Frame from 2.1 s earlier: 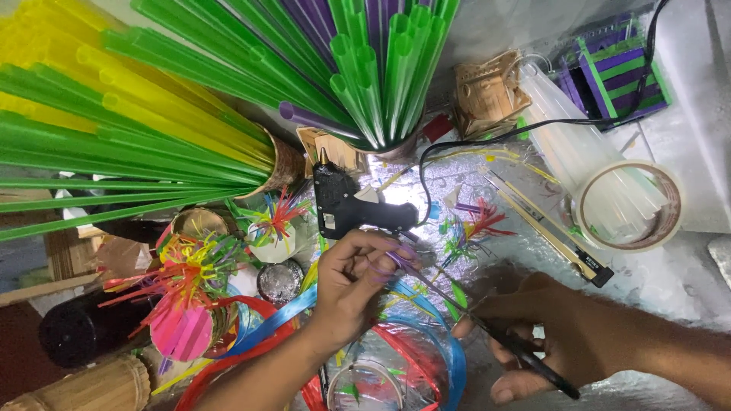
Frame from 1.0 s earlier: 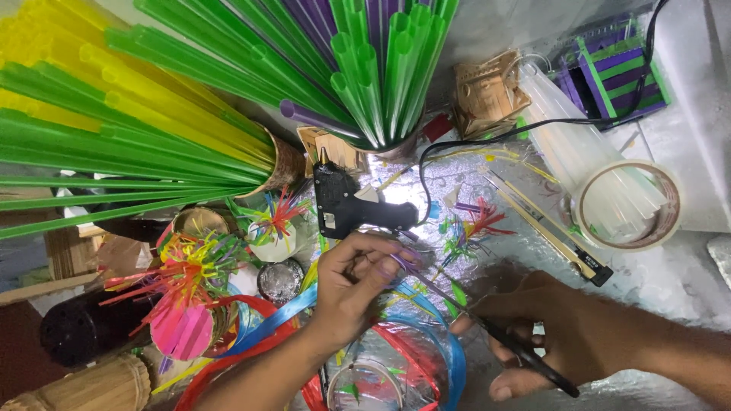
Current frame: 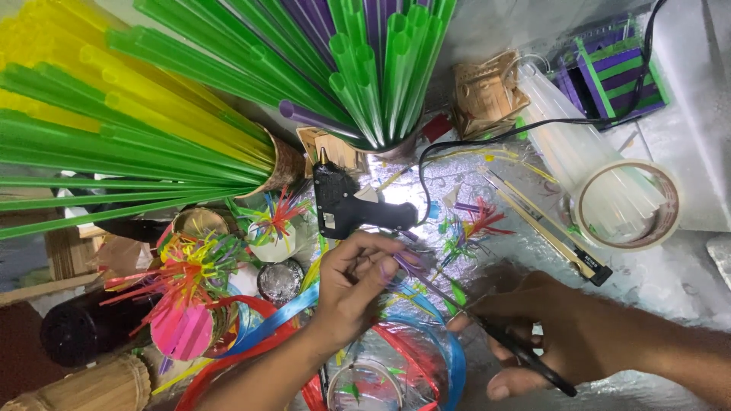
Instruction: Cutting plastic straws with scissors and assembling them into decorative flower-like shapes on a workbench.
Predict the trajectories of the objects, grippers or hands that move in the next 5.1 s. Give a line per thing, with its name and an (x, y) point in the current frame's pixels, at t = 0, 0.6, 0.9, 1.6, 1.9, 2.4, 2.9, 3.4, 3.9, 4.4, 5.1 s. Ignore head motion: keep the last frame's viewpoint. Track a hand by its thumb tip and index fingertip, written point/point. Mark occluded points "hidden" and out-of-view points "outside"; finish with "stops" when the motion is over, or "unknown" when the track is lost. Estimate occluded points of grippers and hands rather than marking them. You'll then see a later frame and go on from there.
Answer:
black-handled scissors: (485, 325) (487, 326) (487, 326) (489, 328) (488, 328) (487, 327) (487, 326) (485, 329) (491, 334) (492, 336) (504, 332)
fringed purple straw piece: (403, 263) (408, 267) (407, 266) (413, 272) (413, 272) (412, 271) (412, 269) (384, 252) (375, 248) (388, 259) (377, 250)
left hand: (395, 264)/(401, 250) (404, 269)/(408, 258) (403, 268)/(407, 257) (410, 272)/(411, 262) (408, 272)/(410, 262) (408, 270)/(409, 262) (409, 275)/(410, 259) (376, 256)/(381, 243) (365, 253)/(369, 244) (381, 267)/(383, 254) (368, 256)/(373, 250)
right hand: (489, 394)/(448, 336) (492, 393)/(450, 333) (489, 394)/(449, 332) (492, 395)/(449, 334) (494, 398)/(449, 333) (493, 398)/(448, 331) (493, 395)/(449, 331) (502, 402)/(465, 346) (507, 406)/(459, 343) (507, 404)/(458, 342) (516, 403)/(463, 340)

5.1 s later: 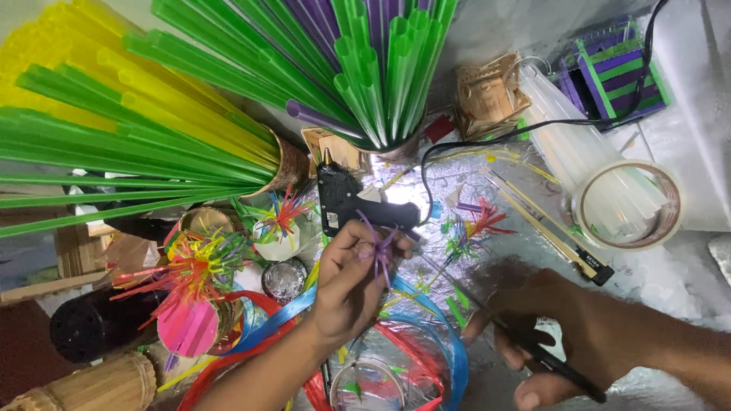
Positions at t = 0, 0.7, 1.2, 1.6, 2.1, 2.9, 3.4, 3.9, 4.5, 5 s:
black-handled scissors: (505, 329) (494, 340) (492, 340) (492, 340) (521, 298) (497, 253) (505, 257) (509, 252) (502, 260) (496, 264)
fringed purple straw piece: (380, 249) (380, 253) (386, 261) (391, 264) (409, 275) (443, 294) (443, 293) (423, 280) (425, 292) (423, 294)
left hand: (371, 255)/(376, 248) (376, 262)/(382, 252) (386, 269)/(382, 261) (390, 271)/(386, 265) (402, 281)/(401, 274) (433, 292)/(436, 288) (440, 301)/(440, 286) (429, 288)/(429, 280) (442, 305)/(444, 290) (441, 309)/(441, 294)
right hand: (517, 398)/(465, 337) (502, 409)/(456, 348) (506, 405)/(461, 352) (505, 410)/(459, 352) (485, 363)/(481, 318) (457, 302)/(464, 272) (459, 307)/(462, 283) (465, 302)/(470, 275) (460, 308)/(463, 283) (456, 315)/(455, 288)

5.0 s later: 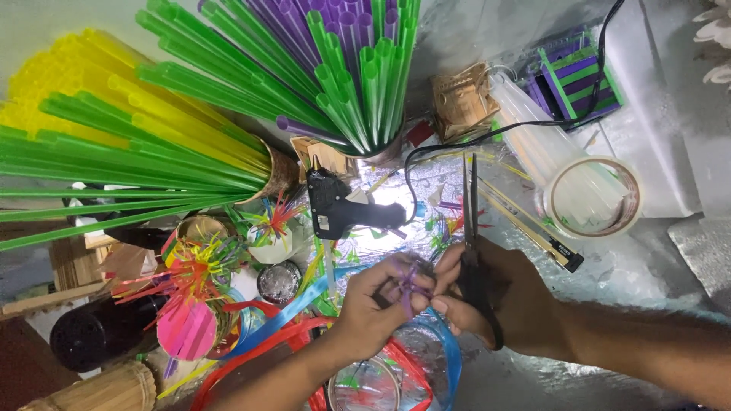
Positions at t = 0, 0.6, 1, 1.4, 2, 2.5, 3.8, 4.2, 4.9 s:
black-handled scissors: (472, 255) (462, 281) (450, 309) (448, 311) (447, 310) (450, 309) (447, 307) (449, 308) (457, 323)
fringed purple straw piece: (408, 287) (363, 261) (342, 249) (337, 247) (338, 246) (337, 245) (340, 243) (345, 240) (339, 257)
left hand: (425, 300)/(425, 286) (385, 271)/(389, 274) (364, 263)/(357, 266) (358, 261)/(344, 269) (358, 259)/(345, 267) (356, 258)/(345, 266) (359, 254)/(344, 266) (359, 262)/(367, 249) (362, 267)/(373, 268)
right hand: (437, 303)/(437, 279) (442, 324)/(437, 288) (452, 374)/(452, 325) (455, 371)/(441, 325) (454, 369)/(449, 329) (459, 373)/(431, 315) (454, 366)/(455, 333) (455, 370)/(428, 320) (466, 389)/(428, 338)

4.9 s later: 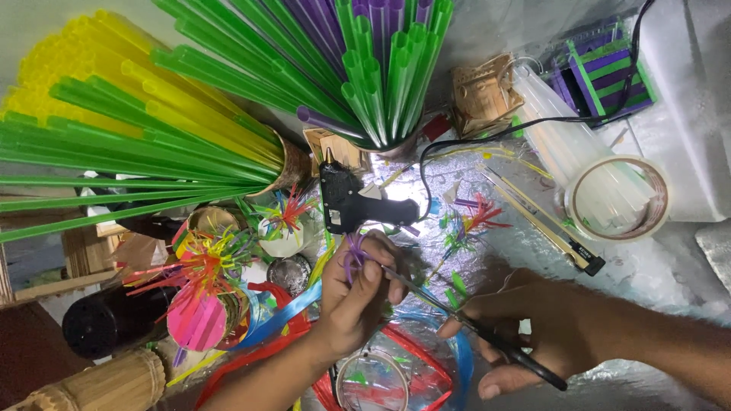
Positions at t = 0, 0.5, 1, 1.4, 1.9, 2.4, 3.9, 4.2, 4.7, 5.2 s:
fringed purple straw piece: (354, 253) (356, 255) (363, 255) (364, 254) (361, 255) (367, 258) (375, 259) (372, 256) (374, 258) (378, 260)

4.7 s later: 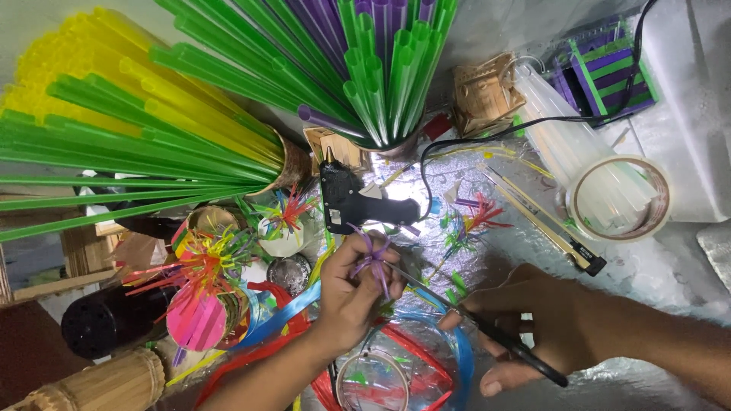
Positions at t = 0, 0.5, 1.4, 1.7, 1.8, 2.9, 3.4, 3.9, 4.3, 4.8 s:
left hand: (382, 270)/(386, 264) (388, 268)/(397, 264) (383, 266)/(386, 250) (380, 268)/(382, 257) (382, 268)/(383, 255) (387, 269)/(386, 259) (390, 269)/(382, 261) (384, 269)/(383, 256) (389, 272)/(385, 257) (375, 262)/(380, 247)

